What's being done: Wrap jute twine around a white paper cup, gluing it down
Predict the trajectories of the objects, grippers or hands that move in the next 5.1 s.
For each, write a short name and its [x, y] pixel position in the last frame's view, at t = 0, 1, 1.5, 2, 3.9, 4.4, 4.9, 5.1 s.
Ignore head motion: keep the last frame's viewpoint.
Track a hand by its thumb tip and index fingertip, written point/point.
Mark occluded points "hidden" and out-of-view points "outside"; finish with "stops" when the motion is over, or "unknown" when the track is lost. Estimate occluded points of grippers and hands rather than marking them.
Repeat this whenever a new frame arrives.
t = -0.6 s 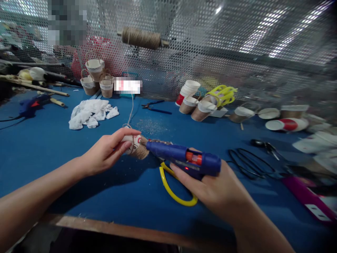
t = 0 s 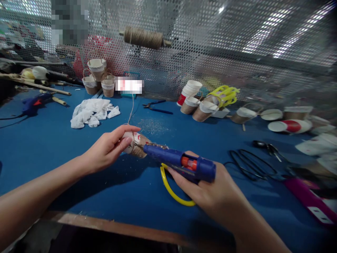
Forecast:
white paper cup partly wrapped in twine: [136, 144] [137, 149] [138, 149] [136, 148] [136, 148] [138, 152] [137, 149] [137, 149]
blue hot glue gun: [183, 162] [190, 156] [192, 154] [189, 160] [190, 161] [193, 153] [195, 160] [195, 158]
right hand: [172, 167]/[172, 172] [176, 164]/[171, 168] [177, 162]/[172, 167] [176, 166]/[173, 169] [176, 166]/[175, 171] [180, 164]/[174, 168] [180, 167]/[175, 173] [178, 166]/[176, 172]

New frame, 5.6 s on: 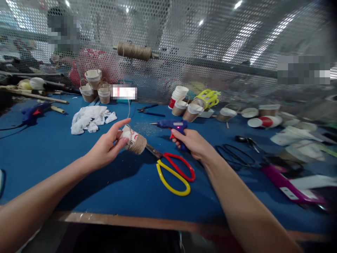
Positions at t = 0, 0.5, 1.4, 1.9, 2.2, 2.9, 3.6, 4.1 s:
white paper cup partly wrapped in twine: [134, 141] [138, 145] [136, 158] [139, 162] [141, 161] [142, 162] [140, 142] [134, 147]
blue hot glue gun: [177, 129] [163, 134] hidden hidden [169, 136] stops
strand of jute twine: [129, 112] [129, 112] [156, 116] [153, 118] [150, 119] [143, 123] [121, 116] [121, 116]
left hand: [126, 140]/[130, 120] [129, 145]/[133, 123] [134, 144]/[137, 126] [136, 151]/[143, 132] [135, 152]/[143, 133] [133, 155]/[145, 138] [129, 144]/[137, 128] [134, 140]/[137, 131]
right hand: [169, 130]/[173, 138] [158, 129]/[157, 136] [155, 128]/[155, 133] [153, 131]/[153, 137] [152, 132]/[151, 137] [146, 138]/[147, 144] [151, 135]/[142, 140] [137, 157]/[138, 138]

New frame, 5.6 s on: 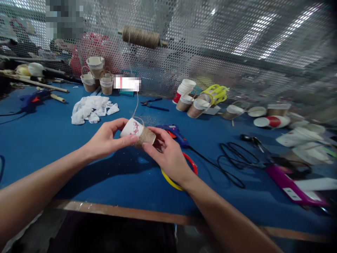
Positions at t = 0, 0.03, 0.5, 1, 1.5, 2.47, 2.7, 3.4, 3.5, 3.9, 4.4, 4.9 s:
white paper cup partly wrapped in twine: [138, 134] [138, 135] [133, 138] [130, 134] [134, 132] [136, 130] [135, 129] [134, 130] [134, 130] [134, 131] [134, 132] [135, 134]
blue hot glue gun: [173, 131] [173, 131] [173, 131] [171, 131] [188, 114] [176, 140] [175, 142] [173, 147] [173, 148] [173, 149] [174, 150] [177, 148]
left hand: [139, 137]/[137, 132] [139, 136]/[137, 132] [137, 129]/[135, 132] [131, 124]/[131, 129] [135, 129]/[136, 129] [135, 132]/[139, 130] [134, 131]/[139, 129] [134, 128]/[138, 127] [133, 127]/[136, 127] [134, 127]/[137, 127] [133, 127]/[136, 128] [136, 129]/[140, 130]
right hand: [143, 144]/[147, 129] [142, 145]/[147, 129] [148, 140]/[151, 124] [172, 136]/[177, 140] [177, 128]/[179, 128] [163, 147]/[164, 150] [162, 148]/[165, 149] [165, 151]/[164, 151] [165, 151]/[165, 152] [166, 152]/[166, 154] [166, 153]/[165, 155] [168, 152]/[168, 153]

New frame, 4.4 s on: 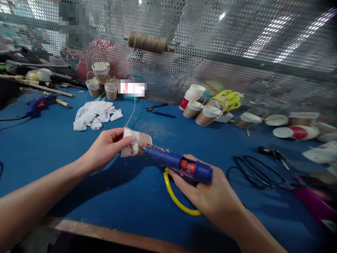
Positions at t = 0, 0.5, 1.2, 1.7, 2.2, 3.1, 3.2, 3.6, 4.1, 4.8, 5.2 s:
white paper cup partly wrapped in twine: [136, 143] [138, 144] [143, 145] [144, 144] [139, 141] [137, 141] [138, 143] [141, 143] [145, 144] [145, 146] [152, 163]
blue hot glue gun: [181, 165] [185, 164] [192, 157] [195, 157] [187, 163] [182, 167] [185, 165] [194, 160] [198, 151] [179, 136] [186, 143]
strand of jute twine: [132, 113] [132, 113] [132, 113] [132, 113] [132, 113] [132, 113] [132, 113] [132, 113] [132, 113] [132, 113] [142, 120]
left hand: [136, 137]/[139, 137] [138, 140]/[143, 140] [138, 148]/[140, 151] [138, 150]/[139, 154] [139, 143]/[146, 141] [135, 140]/[140, 137] [136, 141]/[143, 138] [138, 148]/[140, 148] [137, 152]/[140, 154] [138, 150]/[138, 154] [142, 169]/[136, 176]
right hand: [172, 169]/[171, 171] [175, 167]/[174, 168] [182, 161]/[176, 163] [180, 160]/[178, 163] [175, 169]/[174, 169] [173, 173]/[174, 176] [175, 171]/[175, 173] [178, 166]/[180, 165] [179, 159]/[182, 167] [176, 137]/[181, 146] [152, 124]/[133, 142]

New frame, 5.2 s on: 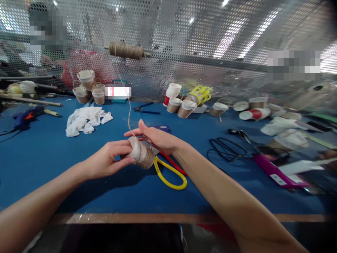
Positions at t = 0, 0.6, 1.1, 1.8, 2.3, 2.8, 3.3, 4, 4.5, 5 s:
white paper cup partly wrapped in twine: [142, 153] [138, 154] [139, 155] [139, 155] [132, 144] [137, 127] [140, 123] [132, 132] [131, 132] [131, 139]
strand of jute twine: [129, 118] [144, 114] [142, 118] [133, 121] [122, 112] stops
left hand: [134, 158]/[130, 165] [135, 151]/[135, 152] [134, 153]/[136, 153] [133, 155]/[136, 156] [125, 138]/[128, 138] [116, 127]/[116, 125] [123, 135]/[124, 133] [133, 143]/[134, 137] [135, 148]/[135, 137] [133, 150]/[132, 140]
right hand: [136, 120]/[124, 138] [146, 129]/[148, 130] [143, 132]/[145, 134] [138, 140]/[139, 142] [137, 145]/[136, 145] [147, 125]/[137, 129] [151, 121]/[140, 126] [135, 139]/[135, 132] [134, 143]/[133, 134] [132, 151]/[135, 132]

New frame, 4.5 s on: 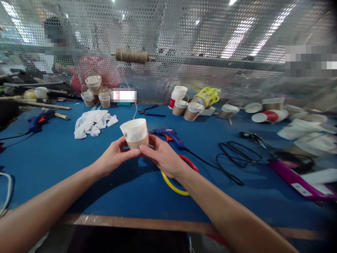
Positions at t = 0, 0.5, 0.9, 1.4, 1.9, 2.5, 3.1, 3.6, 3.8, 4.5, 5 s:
white paper cup partly wrapped in twine: [136, 135] [136, 142] [129, 140] [131, 140] [132, 140] [129, 141] [131, 140] [130, 140] [130, 140] [131, 141] [133, 141]
blue hot glue gun: [172, 135] [172, 135] [172, 135] [169, 132] [172, 129] [169, 136] [171, 141] [167, 147] [167, 149] [168, 150] [174, 145]
left hand: [140, 151]/[141, 140] [138, 153]/[137, 143] [134, 149]/[132, 141] [133, 149]/[133, 145] [133, 151]/[136, 147] [131, 150]/[132, 145] [133, 150]/[136, 146] [134, 150]/[138, 142] stops
right hand: [140, 146]/[139, 137] [138, 154]/[141, 135] [152, 136]/[148, 138] [169, 137]/[170, 134] [161, 141]/[159, 142] [160, 148]/[162, 146] [159, 153]/[166, 161] [156, 158]/[160, 160] [157, 158]/[162, 161] [158, 158]/[160, 158] [161, 155]/[162, 156]

